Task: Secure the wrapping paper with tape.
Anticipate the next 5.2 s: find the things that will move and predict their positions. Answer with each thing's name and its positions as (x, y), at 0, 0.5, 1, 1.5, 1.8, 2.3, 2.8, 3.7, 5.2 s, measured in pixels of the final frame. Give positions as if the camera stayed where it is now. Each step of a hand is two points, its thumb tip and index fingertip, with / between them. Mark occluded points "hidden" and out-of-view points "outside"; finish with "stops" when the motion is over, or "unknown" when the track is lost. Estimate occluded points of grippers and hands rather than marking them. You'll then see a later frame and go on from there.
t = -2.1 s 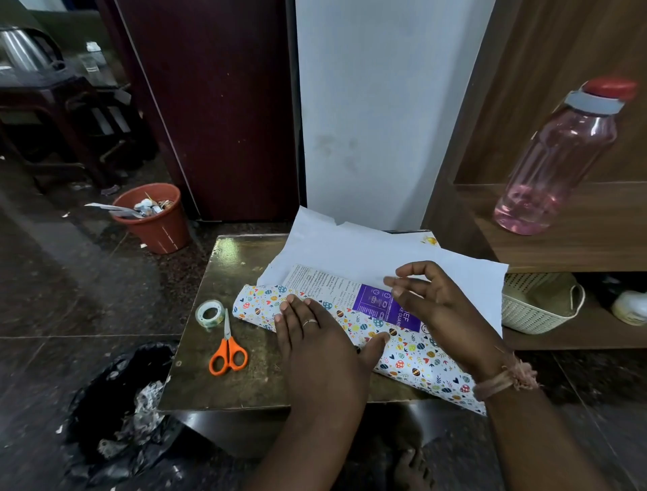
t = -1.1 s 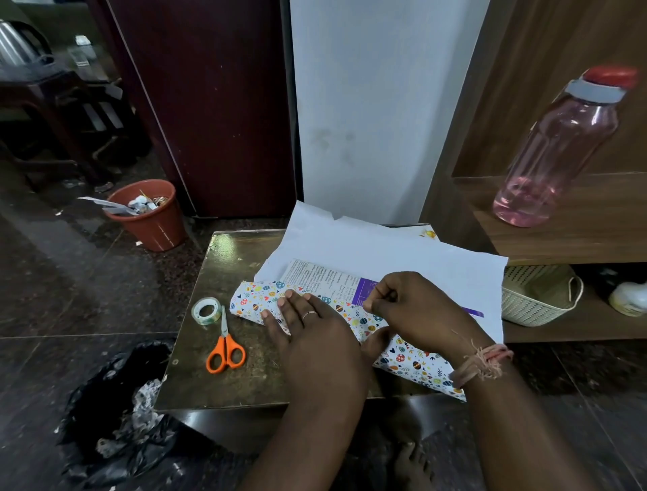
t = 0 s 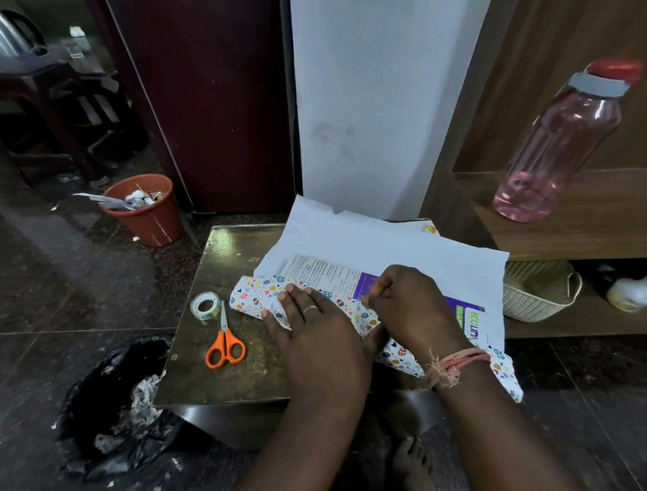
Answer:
small roll of clear tape: (206, 307) (206, 307) (206, 307) (206, 307) (206, 302) (236, 253) (307, 264) (313, 284) (135, 348)
left hand: (380, 327)/(306, 306) (383, 323)/(306, 305) (349, 299)/(309, 293) (216, 317)/(185, 299) (222, 313)/(203, 287) (247, 275)/(228, 237) (308, 291)/(303, 240) (335, 298)/(333, 272) (177, 312)/(202, 292)
right hand: (370, 297)/(378, 285) (371, 287)/(388, 290) (387, 267)/(401, 277) (363, 256)/(378, 266) (354, 259)/(370, 271) (327, 269)/(339, 274) (324, 267)/(312, 265) (346, 258)/(341, 267) (221, 344)/(221, 355)

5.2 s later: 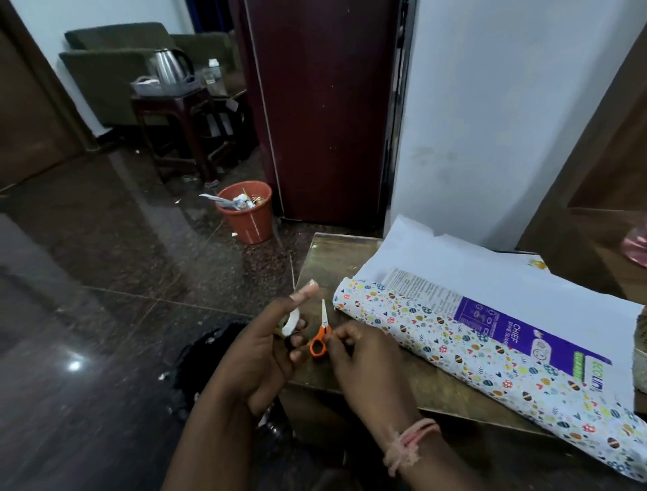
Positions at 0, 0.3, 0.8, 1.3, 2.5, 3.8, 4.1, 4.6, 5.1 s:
small roll of clear tape: (291, 322) (287, 330) (294, 297) (318, 297) (323, 305) (344, 295) (351, 299) (353, 306) (363, 293)
orange-handled scissors: (323, 332) (321, 330) (348, 309) (362, 311) (359, 331) (338, 344) stops
left hand: (311, 301)/(325, 288) (306, 306)/(324, 295) (304, 272)/(329, 269) (333, 271)/(354, 273) (337, 281)/(360, 279) (350, 296)/(355, 266) (355, 305)/(361, 269) (362, 312)/(363, 276) (367, 295)/(367, 273)
right hand: (329, 336)/(328, 346) (316, 339)/(324, 337) (347, 325)/(358, 351) (354, 328)/(351, 339) (360, 355)/(356, 362) (370, 292)/(362, 296) (358, 299)/(355, 291) (365, 300)/(363, 304) (372, 292)/(372, 297)

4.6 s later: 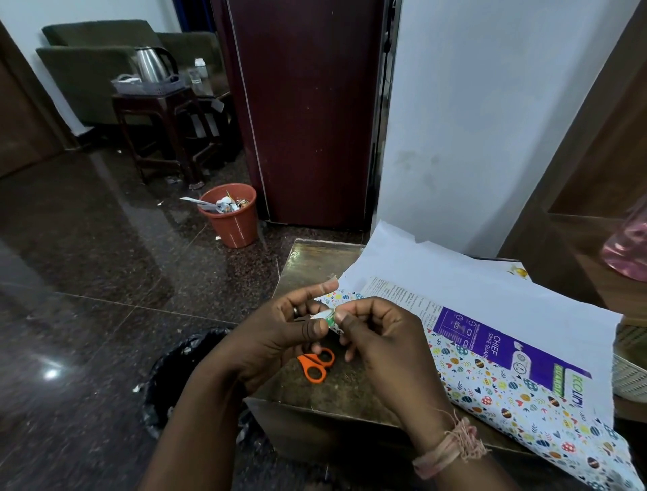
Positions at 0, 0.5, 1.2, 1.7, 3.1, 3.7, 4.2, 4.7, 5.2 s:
small roll of clear tape: (328, 320) (339, 305) (340, 285) (343, 289) (324, 281) (285, 308) (286, 312) (287, 317) (287, 322)
left hand: (335, 327)/(340, 286) (342, 308)/(344, 283) (341, 295)/(341, 267) (355, 296)/(345, 270) (317, 280)/(322, 274) (304, 307)/(293, 297) (317, 294)/(319, 279) (337, 320)/(355, 304) (351, 312)/(366, 283)
right hand: (340, 313)/(337, 318) (348, 305)/(346, 311) (367, 294)/(361, 288) (362, 296)/(359, 292) (365, 296)/(363, 289) (344, 311)/(339, 317) (354, 306)/(347, 313) (367, 299)/(364, 298) (417, 285)/(411, 288)

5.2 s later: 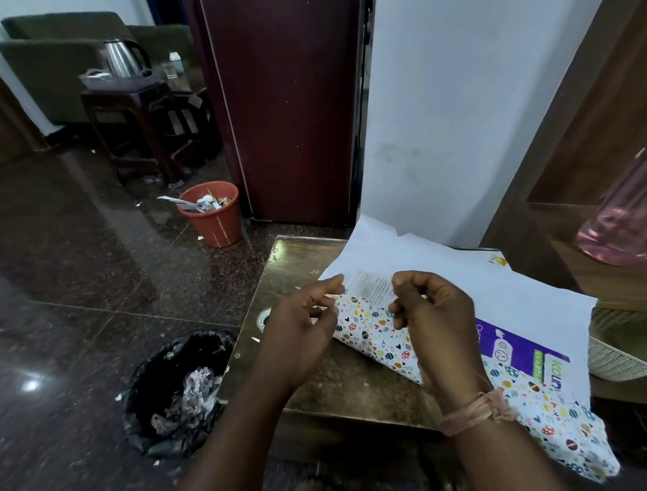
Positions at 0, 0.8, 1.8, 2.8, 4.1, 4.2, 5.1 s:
small roll of clear tape: (265, 320) (265, 320) (265, 320) (265, 320) (310, 294) (338, 295) (393, 314)
left hand: (332, 308)/(346, 278) (368, 335)/(379, 313) (359, 336)/(367, 283) (358, 339)/(369, 297) (321, 303)/(304, 272) (348, 309)/(332, 272) (404, 336)/(394, 290)
right hand: (398, 278)/(391, 281) (386, 296)/(379, 303) (380, 295)/(380, 307) (380, 288)/(391, 290) (379, 333)/(388, 338) (381, 334)/(386, 331) (408, 314)/(403, 319)

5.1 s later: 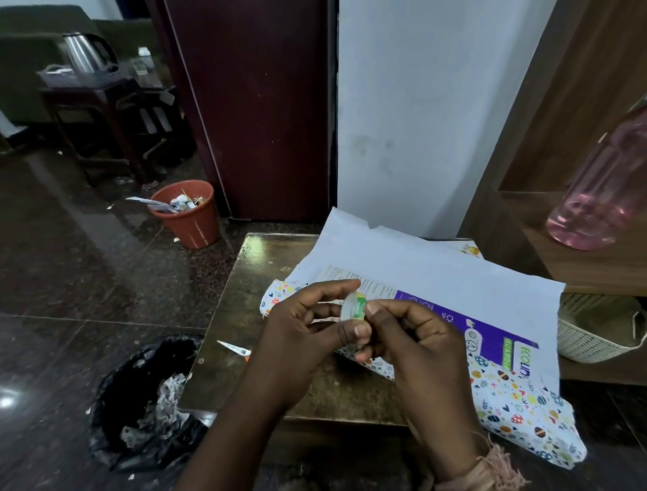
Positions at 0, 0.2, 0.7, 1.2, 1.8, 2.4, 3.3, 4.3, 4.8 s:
small roll of clear tape: (353, 309) (350, 320) (340, 325) (326, 326) (329, 328) (314, 353) (213, 332) (237, 315) (247, 311)
orange-handled scissors: (243, 352) (243, 352) (243, 352) (243, 352) (243, 352) (243, 352) (258, 366) (307, 307) (291, 351)
left hand: (369, 331)/(358, 284) (376, 342)/(368, 291) (368, 326)/(350, 335) (358, 322)/(361, 318) (354, 339)/(371, 294) (350, 339)/(374, 307) (247, 311)/(275, 287) (268, 299)/(299, 274) (277, 288)/(313, 283)
right hand: (373, 308)/(367, 313) (374, 310)/(370, 316) (384, 304)/(375, 315) (373, 309)/(362, 325) (379, 301)/(372, 318) (370, 303)/(365, 310) (262, 366)/(267, 369) (308, 334)/(291, 342) (274, 372)/(272, 393)

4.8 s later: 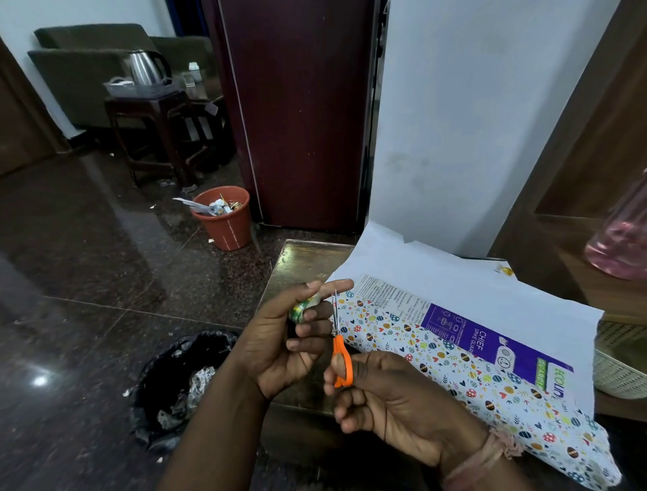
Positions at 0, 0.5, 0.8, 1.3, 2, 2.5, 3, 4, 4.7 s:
small roll of clear tape: (301, 309) (312, 319) (312, 321) (275, 302) (311, 318) (316, 315) (328, 327) (342, 308) (338, 315)
orange-handled scissors: (340, 347) (346, 338) (349, 342) (332, 359) (331, 370) (337, 371) stops
left hand: (328, 291)/(355, 290) (341, 304)/(368, 303) (340, 307)/(367, 303) (296, 284)/(325, 275) (331, 311)/(357, 276) (335, 321)/(347, 260) (346, 344)/(363, 276) (357, 316)/(371, 276) (355, 307)/(371, 278)
right hand: (326, 364)/(319, 384) (337, 351)/(325, 374) (334, 358)/(330, 377) (325, 374)/(324, 394) (334, 358)/(340, 361) (342, 317)/(333, 303) (342, 325)/(335, 317) (366, 306)/(350, 328) (345, 327)/(355, 291)

